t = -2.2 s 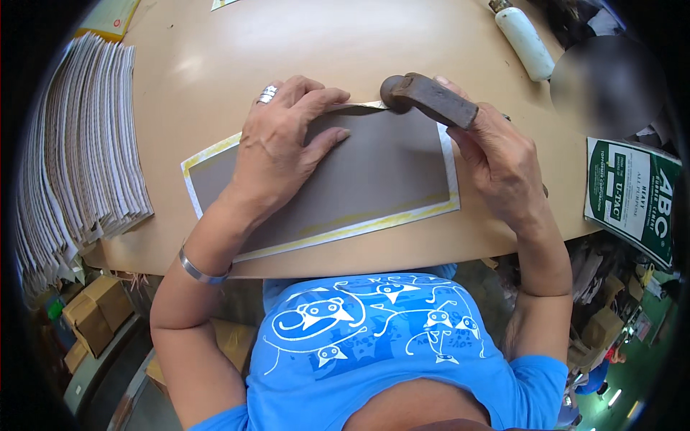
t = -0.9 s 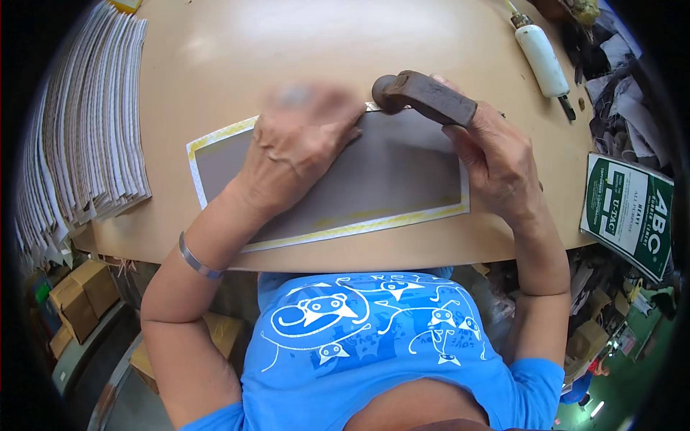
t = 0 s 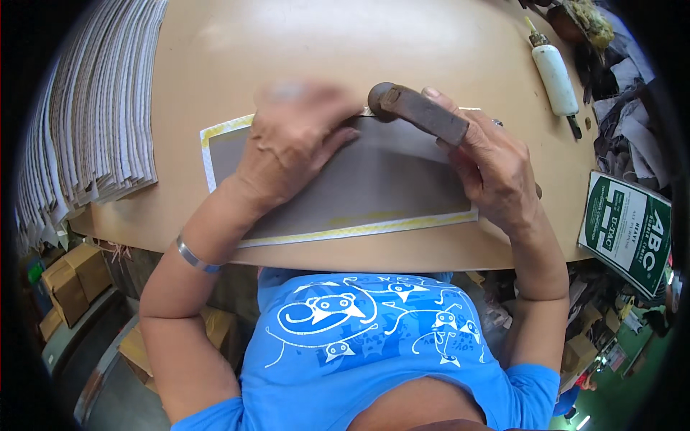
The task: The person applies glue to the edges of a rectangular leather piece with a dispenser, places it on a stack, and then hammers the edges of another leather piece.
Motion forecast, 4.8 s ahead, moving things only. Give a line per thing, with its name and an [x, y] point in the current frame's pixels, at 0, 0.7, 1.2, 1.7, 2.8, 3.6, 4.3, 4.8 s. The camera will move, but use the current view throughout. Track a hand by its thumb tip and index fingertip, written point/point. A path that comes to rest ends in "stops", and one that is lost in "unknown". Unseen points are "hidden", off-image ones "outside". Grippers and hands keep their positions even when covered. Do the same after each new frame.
hammer with wooden handle: [426, 114] [403, 111] [389, 110] [427, 61] [366, 102] [334, 97] [293, 106] [280, 105]
cream woven leather panel with gray backing: [341, 175] [339, 176] [334, 173] [332, 172] [323, 176] [317, 180] [308, 181] [306, 181]
left hand: [342, 130]/[355, 107] [324, 132]/[331, 112] [301, 134]/[315, 117] [297, 138]/[305, 122] [272, 140]/[278, 114] [253, 145]/[252, 123] [239, 149]/[235, 130] [231, 158]/[224, 137]
right hand: [453, 144]/[428, 95] [441, 138]/[401, 94] [423, 130]/[391, 85] [452, 103]/[443, 70] [396, 132]/[365, 98] [382, 119]/[332, 87] [345, 122]/[290, 96] [330, 120]/[273, 96]

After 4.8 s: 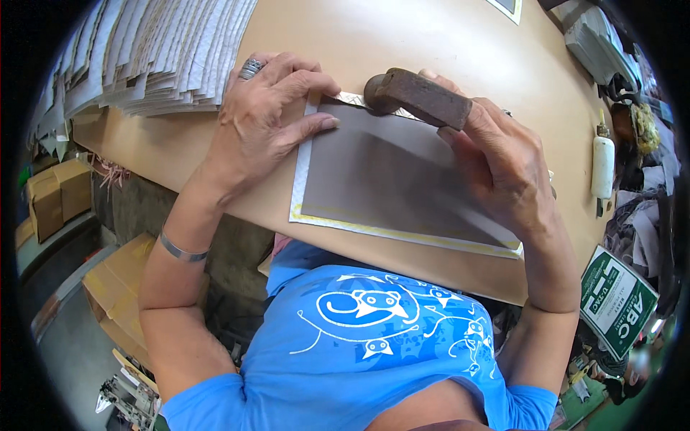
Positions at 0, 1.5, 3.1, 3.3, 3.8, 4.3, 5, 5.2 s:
hammer with wooden handle: [424, 99] [367, 67] [622, 203] [625, 201] [623, 190] [617, 186] [587, 181] [579, 195]
cream woven leather panel with gray backing: [405, 179] [408, 179] [500, 145] [483, 140] [454, 133] [456, 135] [443, 144] [443, 143]
left hand: [327, 122]/[331, 96] [321, 119]/[325, 44] [439, 124]/[475, 143] [435, 6]/outside [402, 189]/[411, 172] [362, 171]/[398, 149] [427, 190]/[453, 173] [430, 191]/[456, 170]
right hand: [459, 136]/[430, 89] [407, 102]/[398, 75] [622, 209]/[630, 192] [623, 211]/[633, 195] [616, 205]/[622, 190] [607, 197]/[614, 181] [580, 199]/[596, 179] [570, 219]/[589, 196]

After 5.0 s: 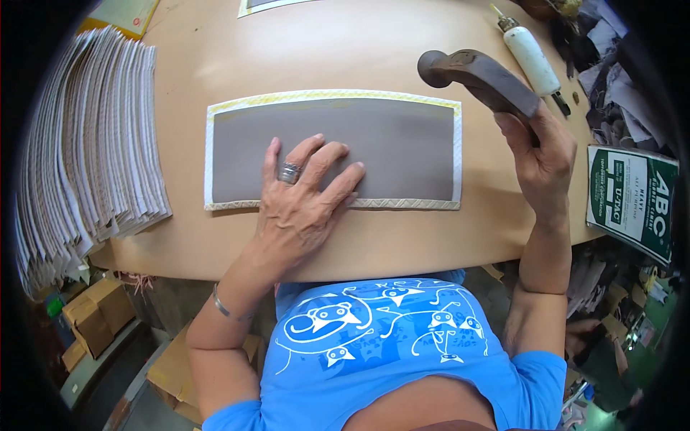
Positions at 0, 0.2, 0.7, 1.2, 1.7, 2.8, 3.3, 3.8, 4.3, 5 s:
hammer with wooden handle: [494, 86] [500, 108] [480, 130] [511, 129] [489, 153] [491, 161] [491, 163] [492, 161] [493, 161] [499, 157]
cream woven leather panel with gray backing: [334, 149] [334, 148] [333, 150] [336, 149] [345, 154] [348, 154] stops
left hand: [344, 195]/[356, 168] [348, 194]/[357, 164] [320, 144]/[320, 115] [318, 136]/[320, 104] [414, 113]/[417, 91] [413, 137]/[419, 95] [409, 134]/[420, 99] [419, 131]/[440, 104] [419, 129]/[440, 111] [418, 129]/[448, 109]
right hand: [499, 112]/[503, 76] [508, 139]/[511, 100] [494, 154]/[486, 116] [519, 155]/[519, 120] [502, 179]/[496, 137] [502, 186]/[498, 141] [500, 189]/[498, 149] [501, 186]/[499, 140] [501, 185]/[501, 139] [510, 177]/[510, 138]

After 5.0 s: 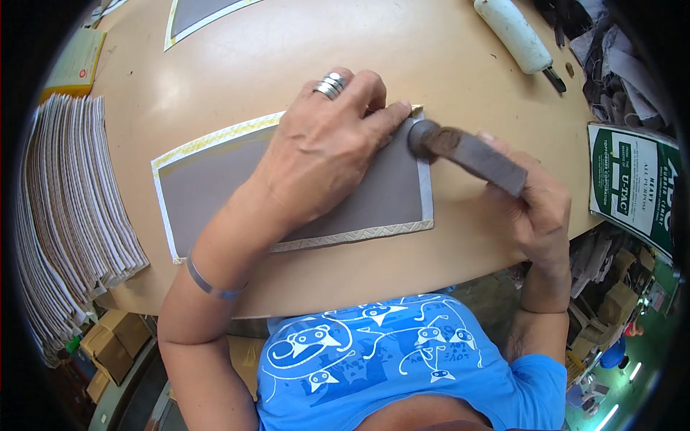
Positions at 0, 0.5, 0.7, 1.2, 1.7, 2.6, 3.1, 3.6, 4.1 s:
hammer with wooden handle: [474, 157] [484, 106] [484, 100] [469, 101] [450, 99] [448, 85] [413, 90] [413, 90] [399, 83]
cream woven leather panel with gray backing: [298, 176] [297, 177] [297, 177] [295, 179] [294, 179] [290, 182] [288, 183] stops
left hand: [373, 135]/[406, 105] [370, 143]/[404, 105] [372, 144]/[402, 108] [364, 136]/[377, 111] [364, 140]/[371, 116] [331, 139]/[347, 114] [330, 139]/[336, 112] [299, 141]/[316, 110] [306, 143]/[313, 114]
right hand: [491, 178]/[485, 133] [496, 140]/[491, 101] [499, 138]/[495, 104] [491, 133]/[489, 96] [470, 130]/[460, 94] [466, 118]/[458, 80] [444, 124]/[421, 84] [443, 120]/[418, 77] [423, 113]/[397, 74]

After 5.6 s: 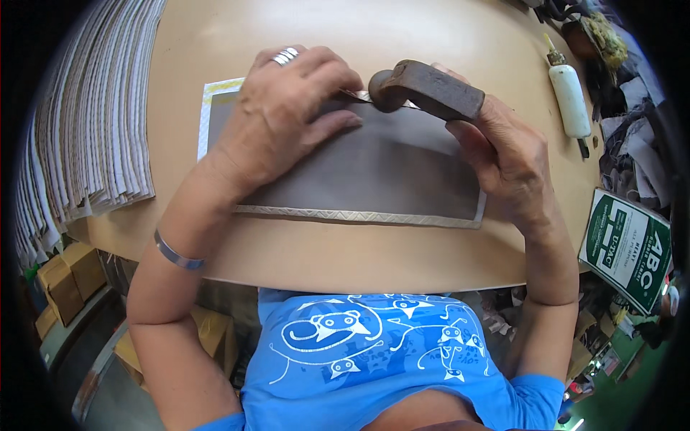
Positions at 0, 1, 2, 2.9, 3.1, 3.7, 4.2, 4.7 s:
hammer with wooden handle: [434, 91] [395, 82] [332, 68] [246, 63] [229, 69] [153, 86] [353, 64] [499, 110]
cream woven leather panel with gray backing: [343, 155] [329, 153] [311, 150] [300, 154] [297, 151] [300, 149] [348, 150] [374, 140]
left hand: [338, 117]/[349, 86] [287, 112]/[296, 81] [247, 120]/[253, 85] [222, 127]/[217, 95] [221, 128]/[212, 97] [224, 125]/[173, 68] [227, 124]/[254, 85] [280, 100]/[297, 79]
right hand: [460, 129]/[443, 85] [433, 116]/[405, 74] [382, 95]/[350, 63] [310, 79]/[278, 50] [291, 87]/[265, 60] [220, 81]/[188, 63] [405, 95]/[374, 60] [500, 136]/[504, 102]

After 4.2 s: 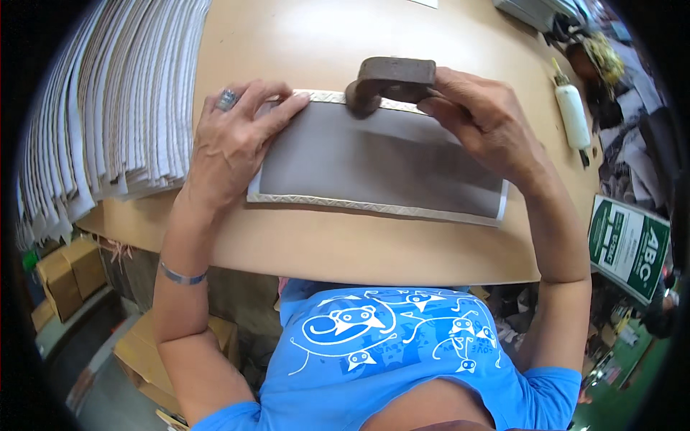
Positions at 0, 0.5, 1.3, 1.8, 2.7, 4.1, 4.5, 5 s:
hammer with wooden handle: [399, 81] [497, 117] [526, 130] [541, 120] [440, 175] [546, 181] stops
cream woven leather panel with gray backing: [379, 154] [400, 148] [396, 145] [393, 144] [374, 122] [366, 150] [359, 146] [357, 145]
left hand: [270, 123]/[301, 90] [322, 106]/[338, 89] [362, 115]/[374, 100] [363, 113]/[389, 94] [348, 89]/[370, 71] [354, 134]/[372, 95] [381, 102]/[389, 60] [379, 85]/[377, 32]
right hand: [433, 108]/[411, 79] [507, 145]/[510, 115] [531, 151]/[540, 132] [538, 145]/[547, 122] [466, 201]/[450, 165] [410, 191]/[410, 147] [400, 202]/[399, 154] [403, 201]/[401, 154]

